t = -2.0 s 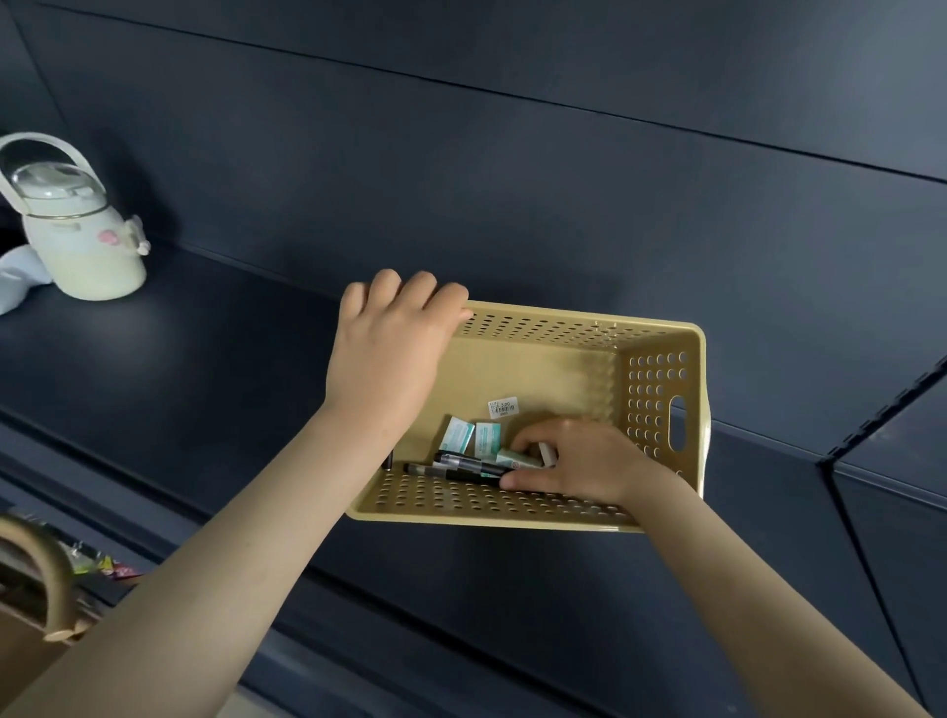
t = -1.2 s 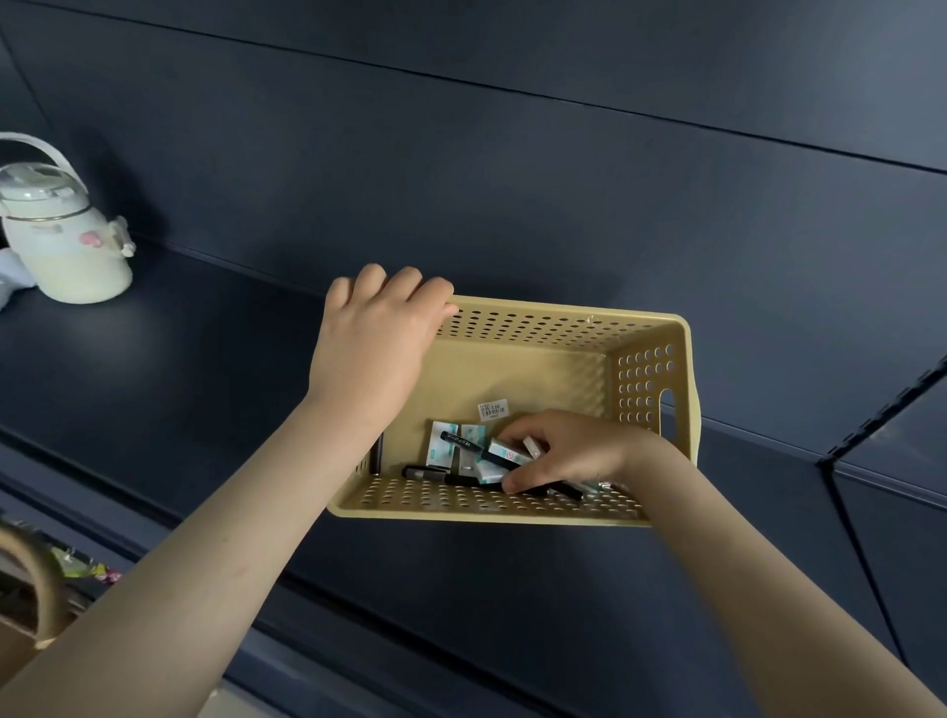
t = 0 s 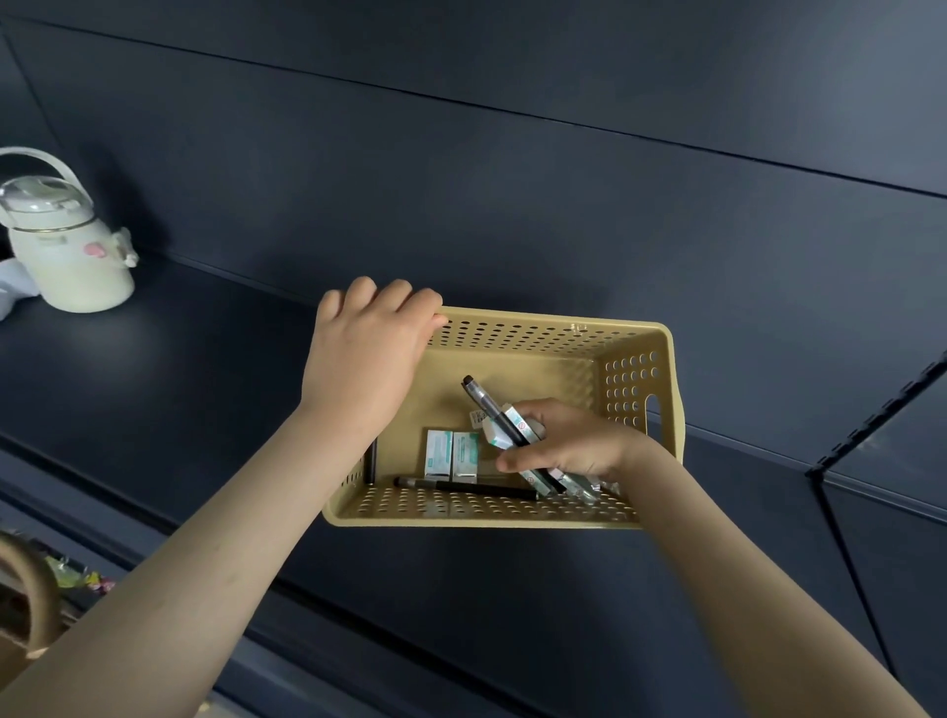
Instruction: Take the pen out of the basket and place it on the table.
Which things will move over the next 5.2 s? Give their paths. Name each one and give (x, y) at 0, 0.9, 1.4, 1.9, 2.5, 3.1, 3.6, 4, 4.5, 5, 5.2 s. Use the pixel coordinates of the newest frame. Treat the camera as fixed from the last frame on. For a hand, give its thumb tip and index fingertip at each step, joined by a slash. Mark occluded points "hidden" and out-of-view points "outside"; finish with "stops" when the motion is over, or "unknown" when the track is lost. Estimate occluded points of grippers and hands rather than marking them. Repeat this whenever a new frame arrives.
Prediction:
yellow perforated basket: (506, 419) (489, 407) (490, 415) (483, 419) hidden hidden hidden hidden hidden hidden hidden
black gel pen: (512, 434) (613, 324) (618, 324) (868, 483) hidden hidden outside outside outside outside outside
white and teal eraser: hidden (591, 331) (590, 329) (837, 473) hidden outside outside outside hidden hidden hidden
white and teal eraser: hidden (592, 400) (583, 392) (824, 583) hidden hidden outside outside outside outside outside
bunch of white and teal erasers: (518, 431) (613, 346) (613, 346) (845, 519) hidden hidden outside outside outside outside outside
left hand: (428, 308)/(411, 307) (443, 305)/(439, 304) (455, 307)/(459, 302) (815, 515)/(795, 487) outside outside outside outside outside outside outside
right hand: (497, 466)/(488, 442) (578, 314)/(574, 322) (578, 306)/(572, 320) (824, 440)/(804, 456) outside unknown

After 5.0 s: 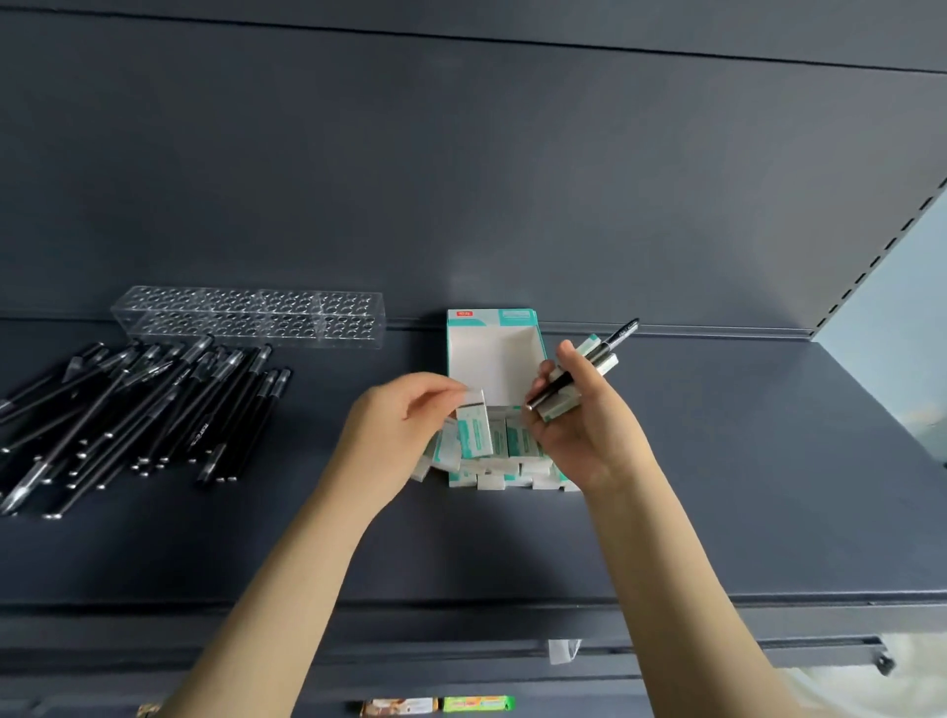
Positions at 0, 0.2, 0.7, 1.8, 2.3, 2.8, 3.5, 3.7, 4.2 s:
black gel pen: (583, 364) (576, 366) (559, 382) (589, 387) (536, 411) (515, 429) (514, 453) (516, 450) (503, 439)
bunch of white and teal erasers: (582, 379) (577, 379) (559, 374) (609, 409) (554, 421) (621, 436) (622, 460) (621, 461) (606, 454)
left hand: (453, 392)/(469, 391) (463, 396)/(472, 401) (476, 368)/(486, 357) (496, 418)/(493, 409) (497, 334)/(504, 339) (490, 355)/(497, 358) (500, 368)/(505, 380) (500, 368)/(505, 378) (486, 359)/(492, 365)
right hand: (552, 344)/(548, 354) (545, 348)/(542, 348) (536, 365)/(520, 372) (573, 371)/(555, 367) (522, 406)/(492, 411) (598, 409)/(597, 403) (607, 416)/(602, 446) (616, 407)/(613, 446) (604, 442)/(607, 437)

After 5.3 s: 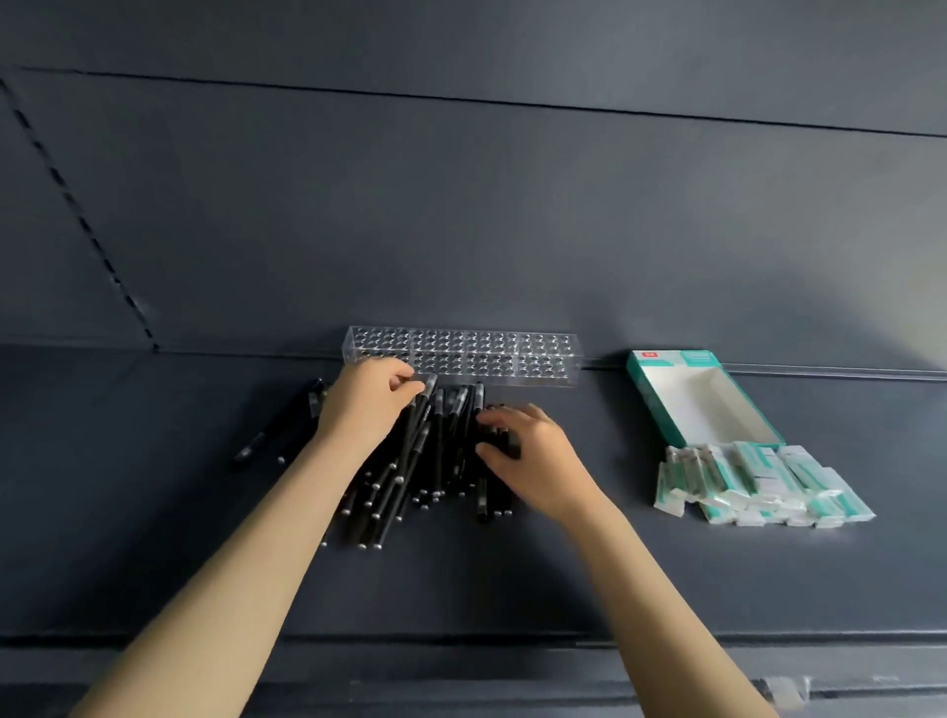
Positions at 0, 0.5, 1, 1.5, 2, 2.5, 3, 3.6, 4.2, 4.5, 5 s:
left hand: (419, 376)/(410, 372) (329, 375)/(328, 357) outside outside outside outside outside outside outside outside outside
right hand: (480, 448)/(476, 418) (413, 381)/(409, 358) outside outside outside outside outside outside outside outside outside

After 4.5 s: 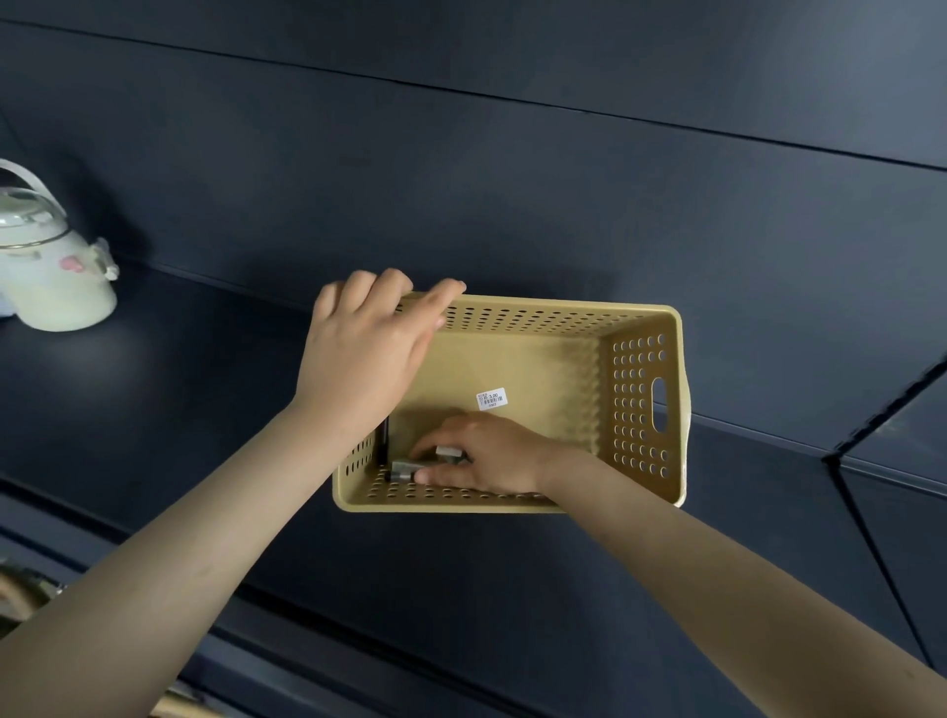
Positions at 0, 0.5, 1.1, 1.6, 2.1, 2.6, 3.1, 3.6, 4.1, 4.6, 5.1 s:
yellow perforated basket: (513, 404) (513, 400) (515, 404) (517, 404) (520, 402) (522, 398) (522, 399) (522, 400) (516, 396) (497, 390) (505, 398)
black gel pen: (445, 475) (433, 475) (497, 469) (468, 464) (502, 445) (494, 453) (508, 472) (522, 477) (555, 453) (597, 392) (597, 398)
black gel pen: (382, 440) (382, 440) (382, 440) (384, 435) (440, 437) (439, 438) (439, 467) (443, 442) (477, 415) (590, 296) (601, 313)
pair of white and teal erasers: (447, 454) (455, 444) (473, 429) (436, 430) (480, 399) (468, 414) (468, 437) (473, 438) (515, 408) (615, 345) (621, 361)
left hand: (426, 302)/(442, 275) (425, 300)/(442, 272) (428, 304)/(445, 276) (425, 302)/(445, 275) (423, 300)/(444, 277) (422, 299)/(441, 278) (417, 298)/(440, 282) (422, 302)/(441, 281) (422, 299)/(442, 277) (418, 308)/(423, 275) (476, 355)/(514, 312)
right hand: (415, 473)/(411, 453) (421, 472)/(425, 449) (449, 461)/(441, 440) (417, 435)/(374, 416) (457, 410)/(442, 388) (445, 443)/(433, 409) (440, 467)/(433, 445) (450, 467)/(434, 442) (485, 428)/(469, 413) (584, 321)/(576, 298) (598, 332)/(595, 312)

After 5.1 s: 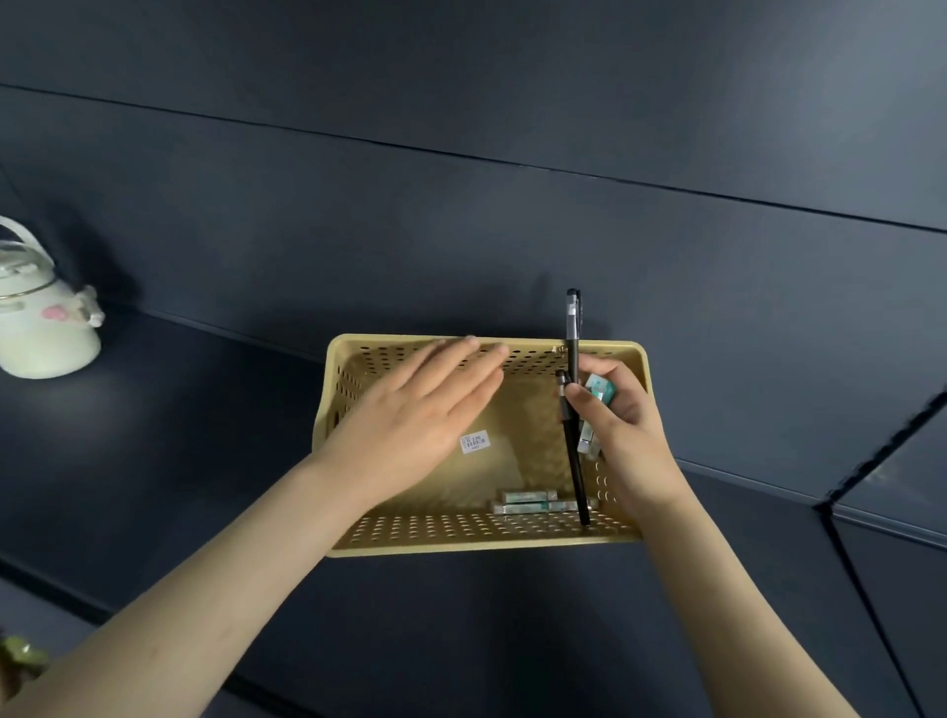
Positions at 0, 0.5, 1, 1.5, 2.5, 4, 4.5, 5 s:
yellow perforated basket: (485, 444) (482, 441) (493, 436) (488, 435) (490, 426) (492, 424) (492, 424) hidden
black gel pen: (574, 449) (576, 445) (579, 446) (577, 447) (574, 443) (727, 548) outside hidden
black gel pen: (573, 364) (578, 361) (581, 360) (579, 360) (601, 363) (850, 504) hidden hidden
pair of white and teal erasers: (595, 413) (598, 410) (602, 414) (601, 412) (598, 418) (769, 558) outside hidden
white and teal eraser: (545, 508) (545, 508) (545, 508) (546, 514) (509, 487) (594, 417) outside hidden
pair of white and teal erasers: (525, 499) (525, 499) (519, 498) (514, 497) (431, 487) (517, 494) outside hidden
left hand: (448, 407)/(485, 364) (541, 454)/(549, 450) (549, 496)/(562, 495) (537, 509)/(548, 503) (500, 466)/(510, 473) (562, 378)/(581, 376) outside outside
right hand: (571, 384)/(566, 364) (574, 383)/(570, 362) (577, 386)/(571, 363) (577, 382)/(571, 361) (575, 370)/(570, 360) (776, 490)/(789, 484) outside unknown

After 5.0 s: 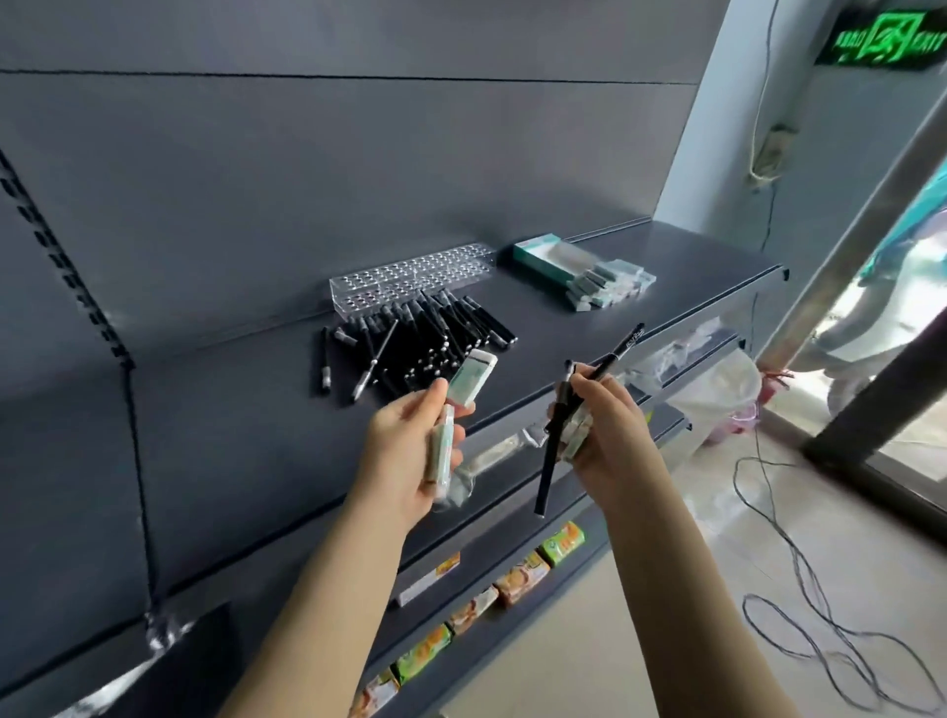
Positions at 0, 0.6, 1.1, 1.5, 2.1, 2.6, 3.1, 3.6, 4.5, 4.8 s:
black gel pen: (555, 438) (620, 323) (637, 280) (635, 271) (631, 267) (633, 267) (630, 270) (609, 270) (455, 292) (418, 327)
black gel pen: (601, 370) (643, 276) (636, 233) (627, 227) (624, 226) (626, 226) (623, 227) (607, 227) (486, 268) (480, 281)
pair of white and teal erasers: (579, 431) (633, 318) (645, 271) (639, 261) (636, 257) (638, 258) (635, 259) (616, 261) (488, 306) (498, 311)
white and teal eraser: (471, 378) (559, 309) (573, 295) (581, 296) (581, 296) (581, 296) (581, 296) hidden hidden hidden
pair of white and teal erasers: (441, 449) (549, 350) (573, 328) (565, 315) (548, 299) (547, 297) (560, 301) stops
left hand: (445, 382)/(465, 400) (550, 311)/(552, 320) (560, 294)/(565, 304) (548, 275)/(549, 289) (526, 286)/(515, 274) (533, 287)/(531, 278) (555, 293)/(547, 291) (584, 268)/(591, 276) (457, 317)/(459, 321) (415, 331)/(414, 333)
right hand: (568, 381)/(562, 374) (624, 286)/(621, 279) (622, 248)/(624, 242) (617, 239)/(613, 234) (612, 236)/(611, 233) (614, 237)/(613, 232) (612, 238)/(609, 234) (595, 239)/(599, 235) (467, 275)/(470, 275) (468, 287)/(459, 290)

